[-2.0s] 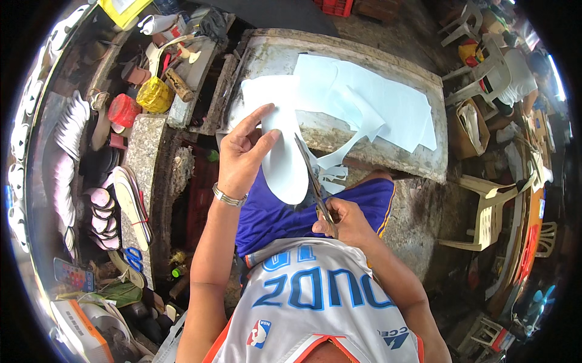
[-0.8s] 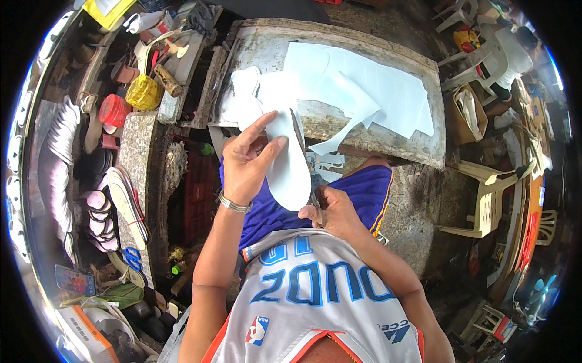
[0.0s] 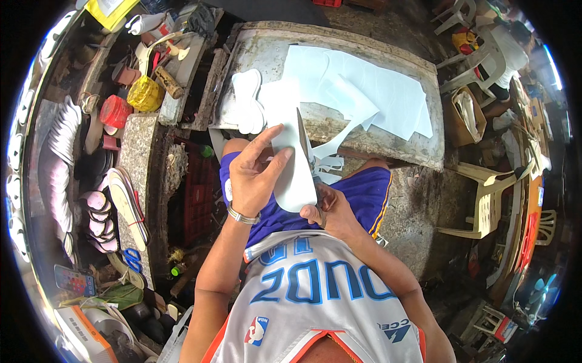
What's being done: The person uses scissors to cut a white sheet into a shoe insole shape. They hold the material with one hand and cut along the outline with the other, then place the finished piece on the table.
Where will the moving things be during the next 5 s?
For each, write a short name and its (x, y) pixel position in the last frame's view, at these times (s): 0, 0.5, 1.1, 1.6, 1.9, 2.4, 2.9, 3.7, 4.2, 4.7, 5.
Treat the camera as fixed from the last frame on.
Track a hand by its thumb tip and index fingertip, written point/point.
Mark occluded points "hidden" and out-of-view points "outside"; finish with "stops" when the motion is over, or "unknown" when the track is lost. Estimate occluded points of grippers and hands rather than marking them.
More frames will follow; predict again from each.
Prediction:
large metal scissors: (310, 165) (309, 162) (304, 171) (308, 169) (308, 168) (307, 166) (311, 158) (313, 160) (317, 160) (319, 159) (322, 158)
white insole cutout: (291, 156) (292, 155) (286, 161) (290, 163) (290, 162) (290, 162) (289, 165) (288, 168) (285, 165) (285, 163) (282, 159)
left hand: (289, 155)/(279, 127) (290, 158)/(280, 129) (281, 136)/(273, 115) (287, 146)/(280, 126) (288, 147)/(279, 126) (286, 148)/(277, 126) (293, 157)/(284, 135) (290, 159)/(283, 136) (285, 159)/(283, 134) (284, 161)/(285, 136) (278, 160)/(284, 135)
right hand: (299, 209)/(300, 200) (294, 210)/(299, 202) (295, 213)/(301, 205) (297, 208)/(297, 193) (295, 209)/(302, 200) (295, 210)/(304, 201) (301, 197)/(307, 187) (305, 198)/(313, 193) (310, 203)/(327, 194) (312, 199)/(329, 191) (317, 200)/(334, 191)

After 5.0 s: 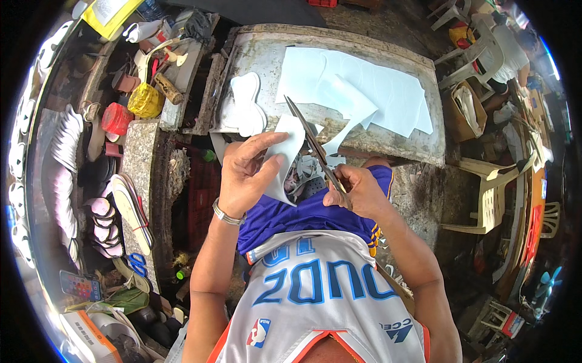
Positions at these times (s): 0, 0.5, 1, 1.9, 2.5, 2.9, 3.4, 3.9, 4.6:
large metal scissors: (322, 158) (326, 163) (329, 169) (332, 178) (338, 175) (354, 190) (356, 185) (362, 185) (351, 190)
white insole cutout: (282, 161) (276, 157) (271, 155) (265, 152) (260, 157) (239, 137) (246, 105) stops
white sheet offcut: (354, 103) (354, 103) (354, 103) (354, 103) (354, 103) (354, 103) (354, 103) (357, 103) (289, 103)
left hand: (278, 162)/(282, 137) (269, 160)/(281, 138) (260, 153)/(280, 141) (257, 143)/(266, 142) (260, 149)/(265, 144) (240, 119)/(240, 113) (316, 100)/(311, 80) (355, 98)/(349, 99) (291, 105)/(290, 104)
right hand: (318, 200)/(334, 191) (324, 205)/(341, 194) (330, 208)/(349, 198) (338, 217)/(359, 206) (337, 209)/(357, 207) (348, 216)/(366, 222) (347, 204)/(361, 212) (351, 199)/(362, 209) (346, 209)/(352, 211)

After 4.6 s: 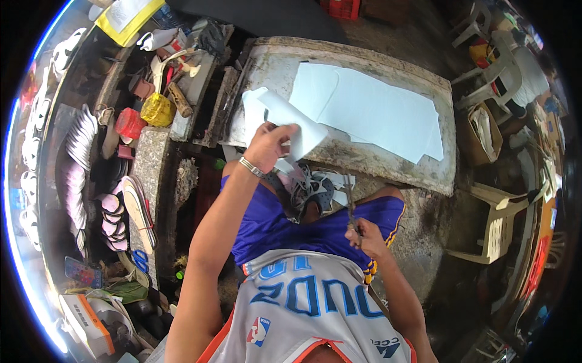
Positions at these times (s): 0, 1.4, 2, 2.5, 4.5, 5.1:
large metal scissors: (352, 213) (349, 226) (368, 209) (373, 223) (381, 218) (382, 204)
white sheet offcut: (293, 125) (312, 162) (350, 171) (370, 178) (378, 181) (308, 121)
left hand: (295, 127)/(295, 125) (309, 164)/(307, 154) (328, 169)/(330, 161) (346, 189)/(347, 178) (355, 174)/(361, 168) (287, 124)/(289, 110)
right hand: (344, 232)/(351, 234) (343, 246)/(362, 238) (360, 226)/(365, 232) (359, 225)/(364, 229) (368, 221)/(369, 229) (367, 219)/(372, 229)

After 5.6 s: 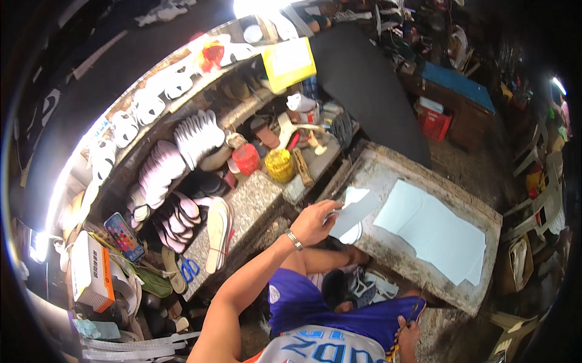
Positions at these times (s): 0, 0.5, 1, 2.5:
white sheet offcut: (356, 213) (384, 192) (379, 162) (387, 172)
left hand: (335, 216)/(341, 206) (356, 188)/(364, 174) (355, 161)/(353, 150) (409, 235)/(398, 219)

